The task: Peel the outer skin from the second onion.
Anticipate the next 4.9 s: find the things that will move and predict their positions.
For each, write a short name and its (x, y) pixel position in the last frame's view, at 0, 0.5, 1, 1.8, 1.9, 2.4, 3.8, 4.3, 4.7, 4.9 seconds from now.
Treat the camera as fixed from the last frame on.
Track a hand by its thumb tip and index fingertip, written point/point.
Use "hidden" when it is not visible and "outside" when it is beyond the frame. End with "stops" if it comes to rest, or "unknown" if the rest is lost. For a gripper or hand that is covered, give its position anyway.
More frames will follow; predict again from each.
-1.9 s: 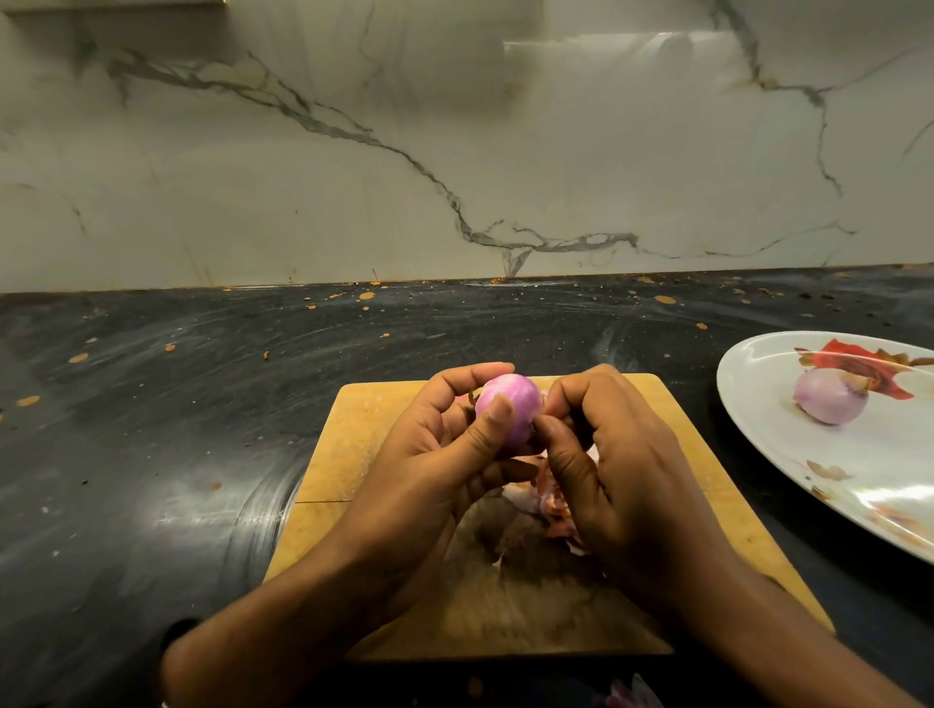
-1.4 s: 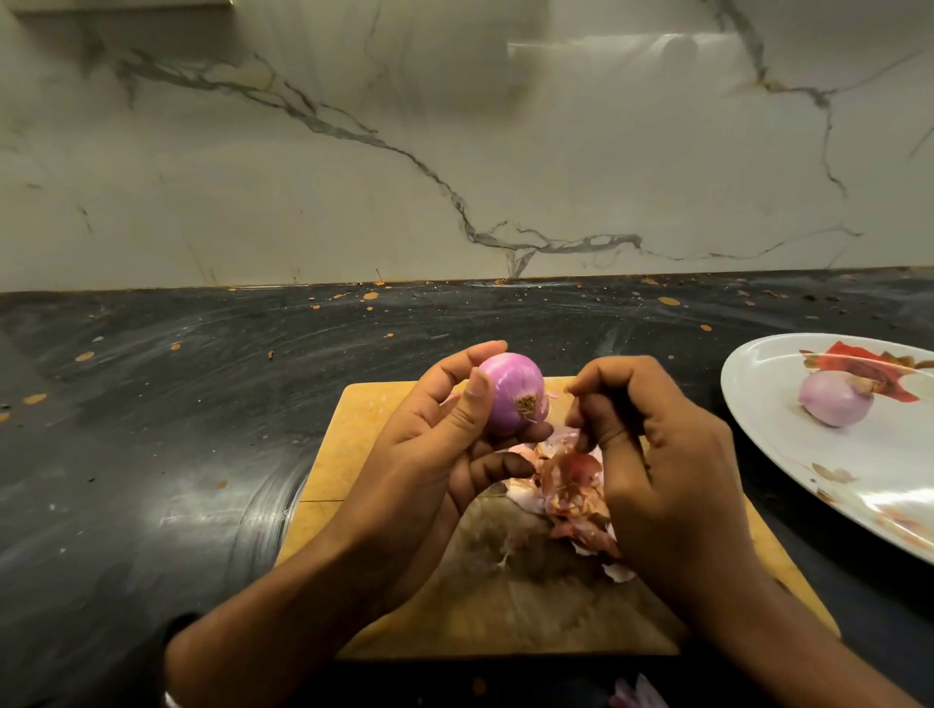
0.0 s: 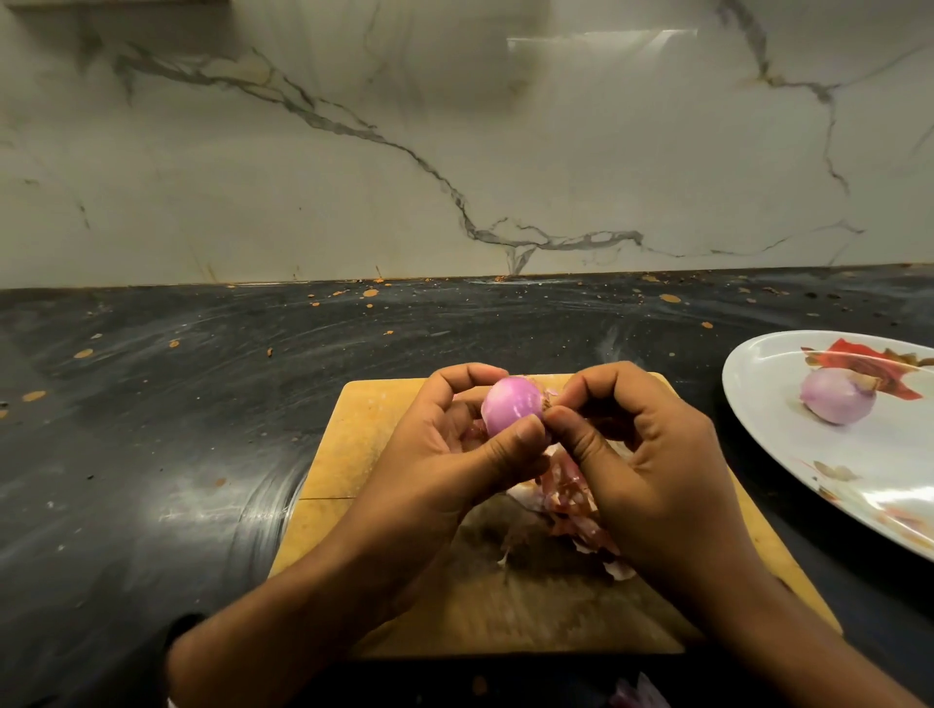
purple onion with pale streaks: (514, 407) (530, 425) (524, 403) (515, 413) (520, 423) (521, 421) (527, 425) (523, 425) (525, 422) (523, 417)
left hand: (543, 437)/(517, 380) (509, 382)/(562, 413) (500, 381)/(514, 380) (494, 387)/(536, 386) (507, 388)/(546, 390) (490, 382)/(546, 399) (506, 387)/(531, 392) (507, 411)/(528, 392) (500, 389)/(532, 387) (498, 390)/(517, 382)
right hand: (549, 413)/(551, 410) (582, 427)/(571, 433) (567, 400)/(549, 391) (561, 402)/(543, 406) (557, 403)/(542, 416) (561, 394)/(543, 421) (547, 417)/(554, 412) (537, 441)/(552, 434) (544, 422)/(555, 426) (522, 441)/(544, 408)

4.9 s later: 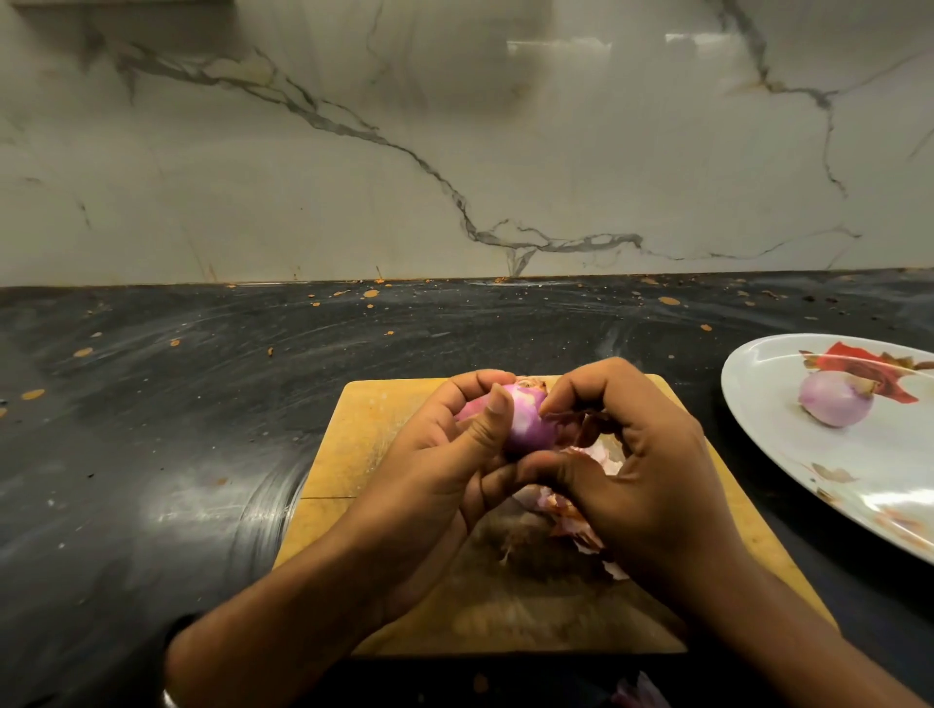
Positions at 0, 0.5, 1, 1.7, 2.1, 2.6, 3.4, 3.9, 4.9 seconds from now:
purple onion with pale streaks: (525, 418) (517, 414) (515, 414) (510, 394) (506, 389) (523, 402) (525, 417) (518, 410) (528, 417)
left hand: (501, 390)/(519, 382) (503, 405)/(516, 383) (495, 396)/(515, 386) (469, 372)/(505, 371) (461, 366)/(499, 360) (525, 443)/(521, 369) (542, 476)/(535, 376) (541, 444)/(536, 372) (535, 420)/(550, 381)
right hand: (524, 440)/(546, 409) (528, 443)/(549, 436) (530, 434)/(549, 431) (564, 414)/(549, 410) (542, 442)/(532, 442) (543, 415)/(547, 381) (569, 403)/(550, 391) (560, 414)/(547, 402) (563, 404)/(559, 448)

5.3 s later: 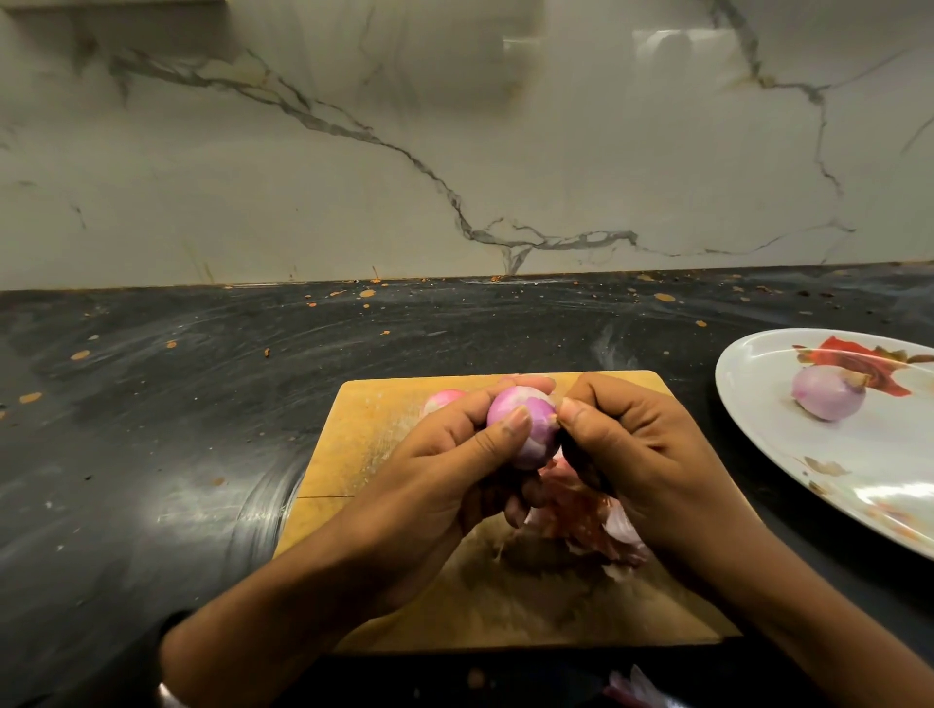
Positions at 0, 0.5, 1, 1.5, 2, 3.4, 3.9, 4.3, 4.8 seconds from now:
purple onion with pale streaks: (522, 425) (524, 414) (502, 406) (513, 424) (517, 433) (514, 413) (523, 440) (519, 424) (506, 433)
left hand: (525, 417)/(562, 396) (511, 397)/(540, 382) (487, 386)/(520, 393) (518, 413)/(533, 396) (545, 444)/(549, 402) (544, 442)/(535, 375) (575, 493)/(539, 413) (531, 427)/(544, 384) (485, 382)/(550, 412)
right hand: (556, 401)/(563, 460) (589, 370)/(603, 447) (540, 412)/(538, 397) (545, 412)/(552, 401) (559, 417)/(555, 426) (546, 410)/(552, 410) (564, 428)/(561, 431) (561, 399)/(545, 390) (551, 414)/(532, 400)

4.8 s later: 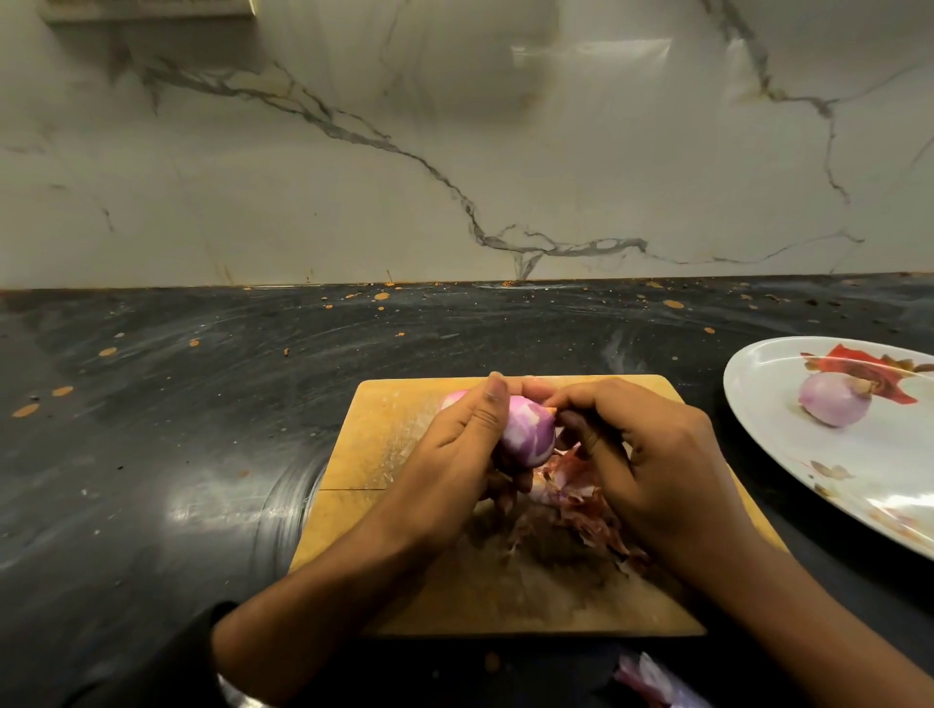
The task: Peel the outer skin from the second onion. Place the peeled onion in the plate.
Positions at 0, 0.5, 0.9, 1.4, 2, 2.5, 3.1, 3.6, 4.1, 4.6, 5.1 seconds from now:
purple onion with pale streaks: (522, 431) (519, 431) (529, 425) (533, 373) (540, 389) (537, 377) (546, 376) (594, 376) (803, 395) (845, 427) (838, 432)
left hand: (504, 381)/(565, 411) (487, 368)/(543, 422) (520, 373)/(554, 428) (565, 389)/(551, 349) (549, 404)/(557, 364) (537, 388)/(547, 349) (526, 376)/(540, 352) (593, 400)/(584, 350) (807, 421)/(787, 371) (836, 453)/(827, 400) (833, 456)/(838, 373)
right hand: (565, 413)/(547, 400) (555, 430)/(530, 393) (561, 410)/(549, 404) (568, 362)/(560, 380) (577, 368)/(573, 395) (610, 365)/(628, 396) (555, 401)/(542, 341) (612, 390)/(601, 341) (799, 410)/(796, 367) (838, 445)/(862, 411) (838, 459)/(861, 365)

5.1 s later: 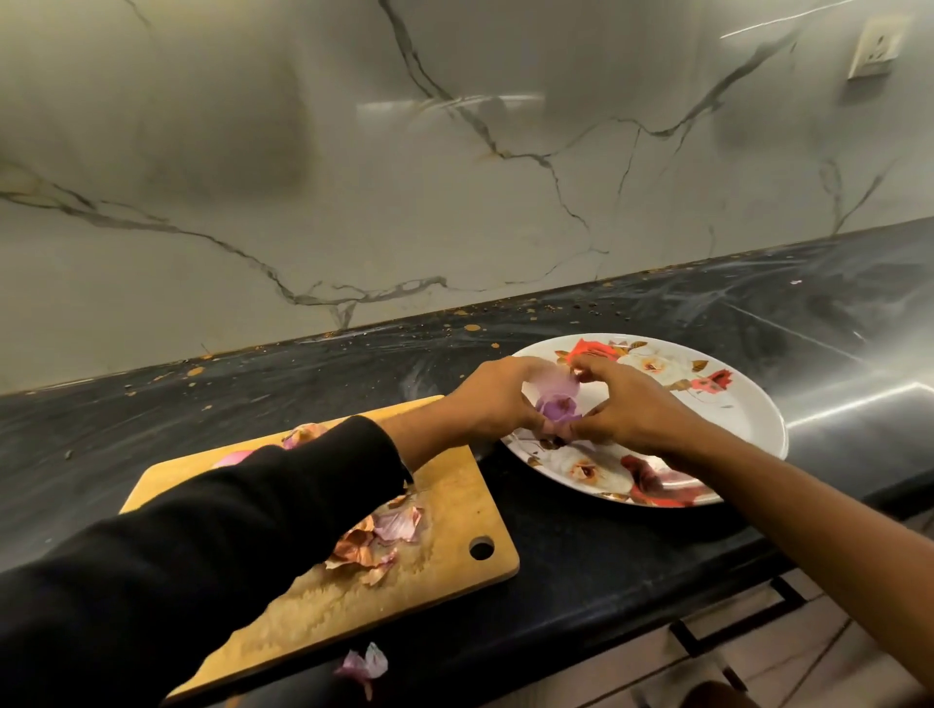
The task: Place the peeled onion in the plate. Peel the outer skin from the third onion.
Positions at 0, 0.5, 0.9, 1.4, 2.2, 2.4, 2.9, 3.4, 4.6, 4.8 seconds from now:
purple onion with pale streaks: (558, 412) (552, 392) stops
small pink-purple onion with dry stem: (304, 439) (304, 439) (304, 439) (304, 439) (304, 439) (304, 439) (319, 452) (300, 448) (276, 442) (267, 441)
left hand: (551, 432)/(554, 365) (538, 412)/(544, 356) (534, 415)/(541, 353) (493, 411)/(495, 361) (297, 427)/(312, 392) (293, 413)/(305, 387) (272, 419)/(281, 399) (291, 467)/(290, 419) (241, 404)/(288, 432) (229, 394)/(288, 448)
right hand: (556, 433)/(568, 356) (550, 418)/(563, 352) (554, 418)/(561, 349) (518, 396)/(522, 358) (307, 449)/(316, 414) (276, 463)/(303, 410) (300, 471)/(297, 432) (300, 444)/(295, 422) (313, 448)/(306, 444) (300, 445)/(307, 448)

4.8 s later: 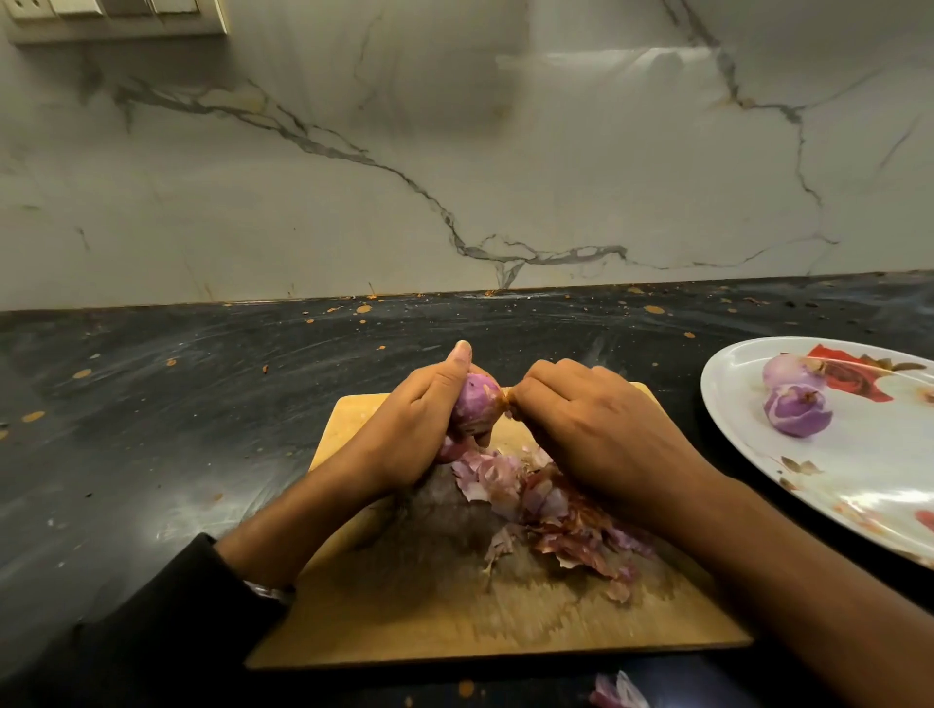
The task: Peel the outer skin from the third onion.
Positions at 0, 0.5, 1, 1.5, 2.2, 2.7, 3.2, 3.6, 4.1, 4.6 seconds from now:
small pink-purple onion with dry stem: (477, 400) (499, 402) (506, 404) (501, 389) (521, 375) (522, 396) (518, 399) (520, 391) (521, 375) (507, 372)
left hand: (470, 343)/(498, 412) (529, 414)/(529, 391) (520, 423)/(535, 373) (482, 360)/(523, 360) (538, 403)/(532, 343) (558, 438)/(526, 364) (564, 443)/(525, 375) (553, 430)/(529, 363) (514, 389)/(529, 341) (505, 391)/(516, 342)
right hand: (521, 413)/(521, 417) (535, 400)/(544, 431) (554, 384)/(564, 412) (535, 429)/(514, 414) (555, 370)/(539, 358) (547, 382)/(540, 383) (545, 383)/(537, 386) (545, 385)/(547, 393) (554, 365)/(553, 373) (557, 371)/(547, 374)

